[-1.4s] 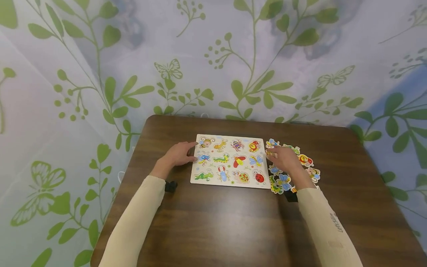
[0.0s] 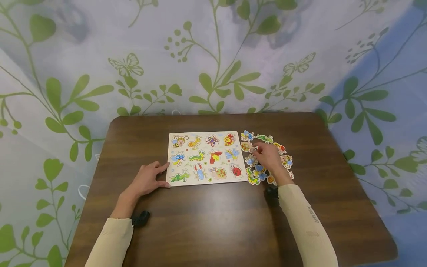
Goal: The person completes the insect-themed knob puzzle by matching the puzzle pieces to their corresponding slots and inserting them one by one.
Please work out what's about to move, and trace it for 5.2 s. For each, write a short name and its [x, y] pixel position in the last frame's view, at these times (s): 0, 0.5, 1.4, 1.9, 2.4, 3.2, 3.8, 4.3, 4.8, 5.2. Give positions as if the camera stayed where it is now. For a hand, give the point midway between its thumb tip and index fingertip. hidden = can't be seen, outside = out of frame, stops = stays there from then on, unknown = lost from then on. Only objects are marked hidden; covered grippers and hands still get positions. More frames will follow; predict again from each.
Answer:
snail puzzle piece: [246, 147] [246, 147] [245, 147] [245, 146] [245, 148] [220, 170] stops
right hand: [255, 148] [249, 145] [250, 148] [252, 148] [249, 150] [228, 169] [225, 173] [224, 174] [225, 174] [240, 163]

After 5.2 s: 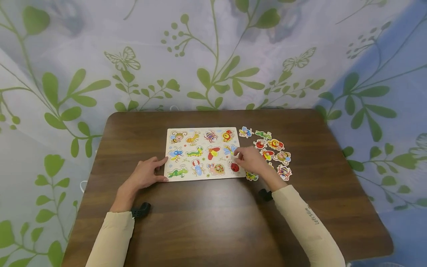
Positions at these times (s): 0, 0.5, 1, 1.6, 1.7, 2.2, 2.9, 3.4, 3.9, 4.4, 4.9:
blue stag beetle puzzle piece: [249, 156] [249, 156] [247, 156] [242, 149] [238, 148] [209, 162] [196, 169] stops
right hand: [238, 159] [255, 155] [253, 156] [246, 150] [242, 150] [214, 163] [201, 168] [200, 168] [200, 169] [209, 164] [245, 159]

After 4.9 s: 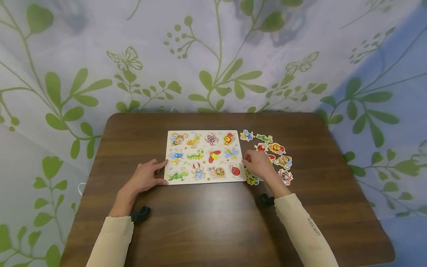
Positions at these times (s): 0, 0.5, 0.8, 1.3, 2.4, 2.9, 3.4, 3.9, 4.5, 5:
light blue butterfly puzzle piece: [258, 172] [258, 171] [256, 169] [239, 155] [229, 155] stops
red ladybug puzzle piece: [261, 148] [261, 148] [261, 148] [261, 148] [261, 148] [261, 148] [261, 148] [261, 148] [259, 147] [248, 157]
right hand: [246, 162] [262, 173] [261, 173] [248, 160] [235, 155] [237, 153] [262, 146] [266, 149] [265, 146] [252, 156]

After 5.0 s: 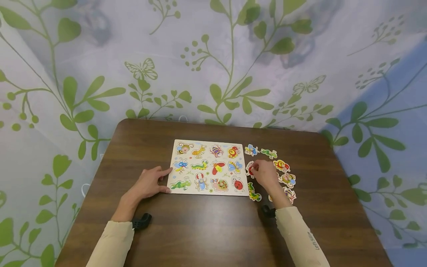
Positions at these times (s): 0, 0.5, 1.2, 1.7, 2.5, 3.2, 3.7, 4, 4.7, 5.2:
red ladybug puzzle piece: [252, 169] [241, 180] [238, 183] stops
green caterpillar puzzle piece: [254, 193] [254, 193] [254, 193] [254, 193] [253, 192] [252, 181] [224, 171] [207, 168] [196, 166] [196, 166]
right hand: [256, 169] [244, 178] [239, 183] [239, 183] [256, 188] [255, 185] [229, 173] [213, 169] [201, 166] [200, 165]

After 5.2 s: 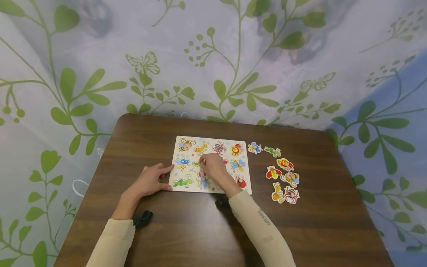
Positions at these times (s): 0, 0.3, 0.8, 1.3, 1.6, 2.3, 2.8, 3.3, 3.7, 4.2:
blue and yellow fly puzzle piece: [254, 148] [254, 148] [254, 148] [251, 148] [232, 145] [187, 157] [181, 164] stops
right hand: [203, 163] [213, 155] [254, 146] [256, 147] [236, 144] [191, 158] [184, 163] [183, 163] [183, 163] [193, 155]

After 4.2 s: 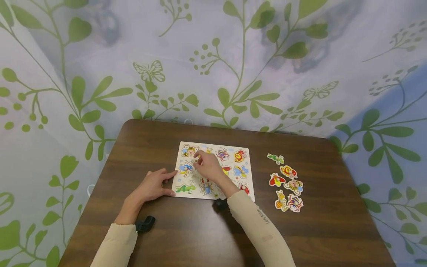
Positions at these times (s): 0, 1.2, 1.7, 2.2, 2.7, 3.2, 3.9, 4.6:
green grasshopper puzzle piece: [276, 159] [273, 157] [259, 149] [213, 161] [183, 186] stops
right hand: [197, 161] [280, 157] [265, 149] [217, 162] [188, 186] [187, 189] [189, 185] [234, 169]

